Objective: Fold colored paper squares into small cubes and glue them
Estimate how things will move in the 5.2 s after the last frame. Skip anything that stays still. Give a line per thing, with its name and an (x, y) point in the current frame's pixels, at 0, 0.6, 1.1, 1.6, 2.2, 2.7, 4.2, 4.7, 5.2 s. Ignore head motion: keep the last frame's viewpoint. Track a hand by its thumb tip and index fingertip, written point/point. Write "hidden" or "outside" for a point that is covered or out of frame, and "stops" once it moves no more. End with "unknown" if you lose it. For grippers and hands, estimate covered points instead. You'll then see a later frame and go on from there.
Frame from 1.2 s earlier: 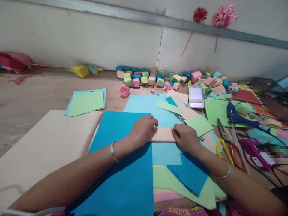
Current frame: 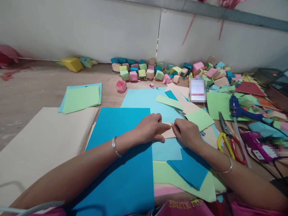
small peach paper square: (166, 131) (165, 130) (166, 131) (166, 131) (163, 130) (162, 130) (164, 126) (170, 112) (161, 118)
left hand: (167, 142)/(166, 131) (167, 142)/(169, 128) (167, 142)/(169, 129) (167, 142)/(169, 128) (145, 140)/(156, 114) (153, 131)/(153, 125) (158, 114)/(157, 112) (162, 111)/(157, 108) (155, 113)/(154, 104)
right hand: (174, 124)/(177, 128) (188, 142)/(187, 147) (188, 147)/(184, 152) (188, 145)/(182, 144) (186, 144)/(171, 134) (179, 135)/(174, 134) (178, 127)/(178, 129) (185, 118)/(188, 119) (175, 132)/(170, 133)

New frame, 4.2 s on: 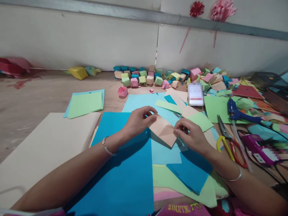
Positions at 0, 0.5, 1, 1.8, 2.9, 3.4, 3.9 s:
small peach paper square: (163, 130) (169, 116) (160, 121) (167, 127) (166, 125) stops
left hand: (157, 118)/(157, 115) (160, 115)/(156, 112) (154, 117)/(154, 108) (160, 133)/(161, 135) (162, 135)/(158, 137) stops
right hand: (177, 130)/(177, 132) (183, 121)/(186, 122) (174, 135)/(170, 136) (170, 142)/(172, 144) (172, 133)/(177, 137) stops

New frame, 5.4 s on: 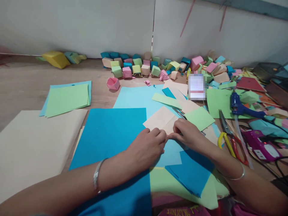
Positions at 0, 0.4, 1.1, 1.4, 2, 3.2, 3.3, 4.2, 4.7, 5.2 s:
left hand: (162, 149)/(163, 141) (157, 149)/(154, 148) (162, 147)/(165, 138) (159, 137)/(161, 126) (158, 131)/(155, 134) (160, 131)/(156, 133) (160, 131)/(156, 133) (160, 130)/(159, 132) stops
right hand: (169, 133)/(177, 134) (177, 135)/(179, 136) (177, 132)/(179, 134) (187, 119)/(180, 119) (174, 134)/(172, 137) (170, 125)/(173, 130) (169, 125)/(173, 130) (168, 125)/(173, 130) (172, 127)/(176, 129) (171, 132)/(164, 134)

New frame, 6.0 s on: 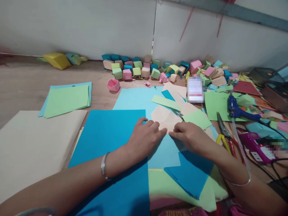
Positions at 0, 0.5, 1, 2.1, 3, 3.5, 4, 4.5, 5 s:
small peach paper square: (164, 121) (165, 121) (164, 121) (161, 127) (160, 126) (164, 126) (163, 134) (162, 132) (161, 132)
left hand: (158, 134)/(164, 131) (151, 141)/(153, 142) (148, 141)/(149, 146) (145, 126)/(151, 130) (151, 122)/(149, 118) (150, 120)/(148, 116) (156, 146)/(155, 149) (157, 147)/(154, 151) (154, 150)/(156, 153)
right hand: (175, 135)/(170, 135) (172, 132)/(178, 137) (184, 123)/(176, 119) (172, 140)/(170, 143) (171, 142)/(160, 140) (174, 144)/(166, 144) (165, 150)/(167, 150) (165, 138)/(173, 142) (162, 138)/(173, 140)

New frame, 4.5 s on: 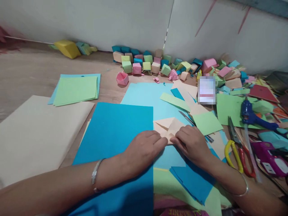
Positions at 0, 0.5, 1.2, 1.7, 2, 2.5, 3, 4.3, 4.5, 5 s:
left hand: (164, 146)/(160, 149) (160, 149)/(162, 152) (160, 149)/(157, 153) (166, 151)/(162, 151) (167, 151)/(166, 148) (166, 151)/(160, 151) (159, 154)/(154, 156) (165, 148)/(160, 145) (165, 147)/(160, 145) (162, 146)/(158, 147)
right hand: (172, 137)/(180, 143) (169, 138)/(179, 140) (167, 137)/(177, 138) (166, 136)/(177, 137) (166, 135)/(176, 138) (169, 140)/(180, 137) (183, 136)/(187, 139) (174, 138)/(172, 134) (174, 136)/(173, 130) (173, 135)/(170, 132)

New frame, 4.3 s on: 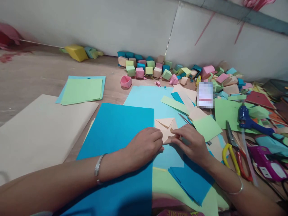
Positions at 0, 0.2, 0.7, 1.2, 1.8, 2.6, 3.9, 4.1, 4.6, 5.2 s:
left hand: (164, 148)/(160, 146) (164, 148)/(160, 146) (161, 146)/(158, 148) (161, 149)/(159, 149) (161, 146)/(158, 148) (163, 147)/(163, 145) (164, 152)/(164, 143) (163, 152)/(164, 143) (163, 155)/(165, 143) (160, 153)/(158, 149)
right hand: (174, 138)/(172, 135) (174, 137)/(173, 131) (173, 136)/(170, 133) (172, 136)/(169, 135) (174, 133)/(170, 135) (173, 132)/(169, 134) (175, 141)/(176, 146) (185, 146)/(183, 152) (182, 147)/(176, 142) (184, 147)/(176, 142)

